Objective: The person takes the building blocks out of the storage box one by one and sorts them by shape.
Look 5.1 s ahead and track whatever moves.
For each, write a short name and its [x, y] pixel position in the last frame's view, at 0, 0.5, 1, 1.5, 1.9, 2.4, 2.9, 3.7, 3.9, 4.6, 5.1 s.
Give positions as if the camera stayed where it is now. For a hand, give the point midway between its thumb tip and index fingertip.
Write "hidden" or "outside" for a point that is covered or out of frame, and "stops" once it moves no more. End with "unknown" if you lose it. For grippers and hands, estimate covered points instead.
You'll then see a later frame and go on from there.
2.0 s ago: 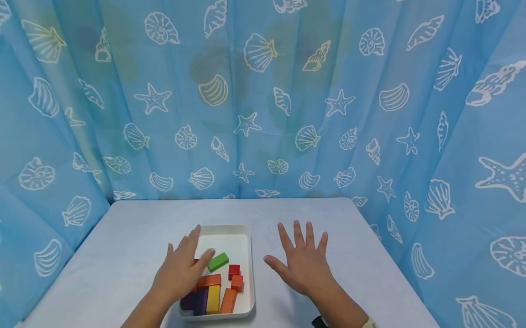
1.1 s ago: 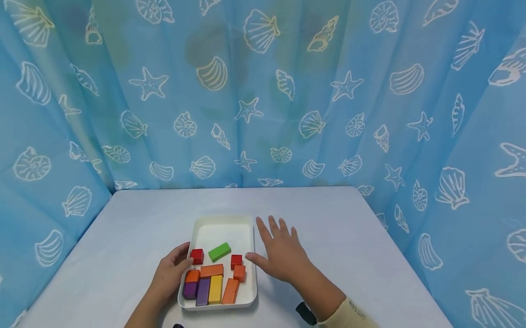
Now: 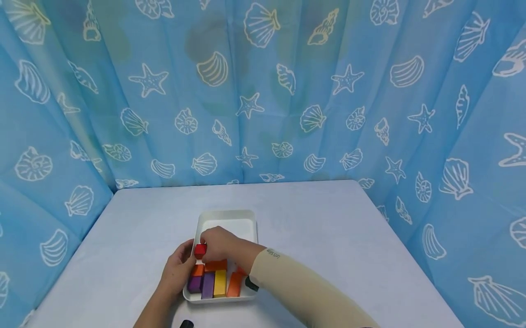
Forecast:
red cube block: [201, 251] [205, 247] [249, 215] [266, 225] [267, 225] [267, 225] [267, 225] hidden hidden [266, 225] [266, 225]
right hand: [209, 249] [212, 247] [252, 216] [270, 223] [271, 226] [271, 223] [271, 223] [242, 205] [235, 210] [206, 261] [209, 269]

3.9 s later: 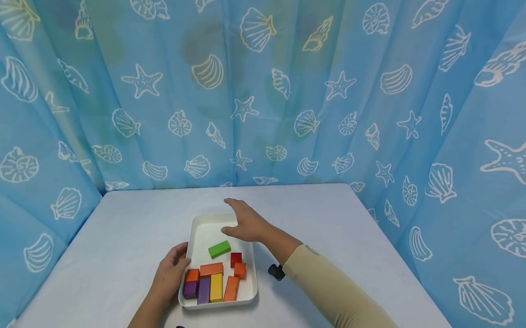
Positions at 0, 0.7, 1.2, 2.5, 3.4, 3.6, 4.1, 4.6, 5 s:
orange cube block: [192, 275] [192, 275] [191, 276] [202, 264] [273, 226] stops
right hand: [229, 212] [199, 265] [202, 273] [208, 266] [274, 226] [277, 229] [277, 229] [267, 221] [248, 223]

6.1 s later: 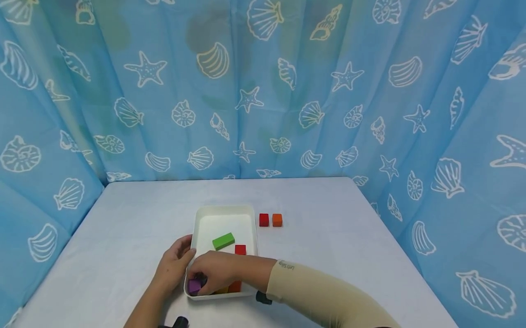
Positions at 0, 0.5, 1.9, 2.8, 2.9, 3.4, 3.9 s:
purple cube block: [195, 287] [196, 283] [286, 214] [289, 219] stops
right hand: [201, 285] [203, 281] [287, 212] [291, 218] [291, 218] [290, 215] [270, 214]

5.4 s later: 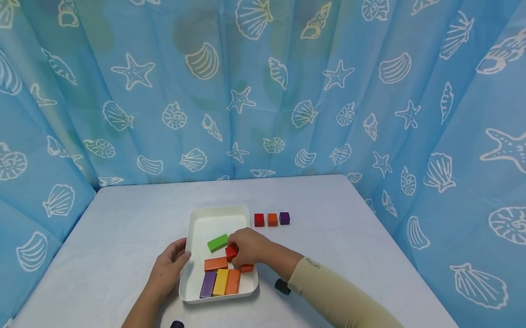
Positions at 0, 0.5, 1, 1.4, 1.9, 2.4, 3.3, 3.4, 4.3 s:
red cube block: [232, 252] [230, 248] [252, 231] [278, 215] [298, 214] [297, 218] stops
right hand: [236, 254] [233, 247] [255, 229] [279, 215] [299, 213] [298, 217] [295, 214] stops

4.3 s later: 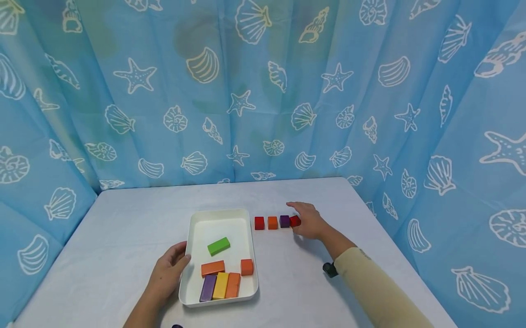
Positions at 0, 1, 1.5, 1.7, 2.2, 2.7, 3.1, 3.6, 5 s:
orange cube block: [247, 267] [247, 267] [247, 267] [247, 267] [247, 267] [247, 267] [245, 267] [232, 263] [231, 258]
right hand: [291, 215] [292, 214] [269, 220] [260, 227] [246, 249] [246, 264] [246, 267] [234, 266] [234, 260]

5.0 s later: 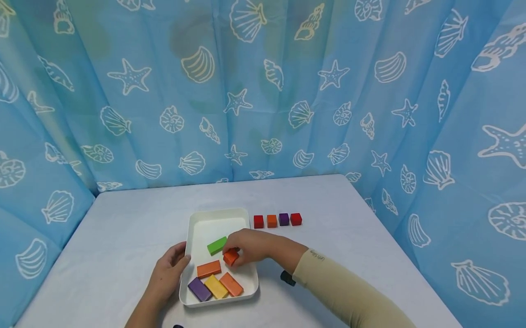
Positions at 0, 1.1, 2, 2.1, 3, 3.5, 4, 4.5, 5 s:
orange cube block: [231, 257] [307, 209] [308, 217] stops
right hand: [234, 259] [304, 210] [307, 217] [307, 217] [243, 219] [222, 241] stops

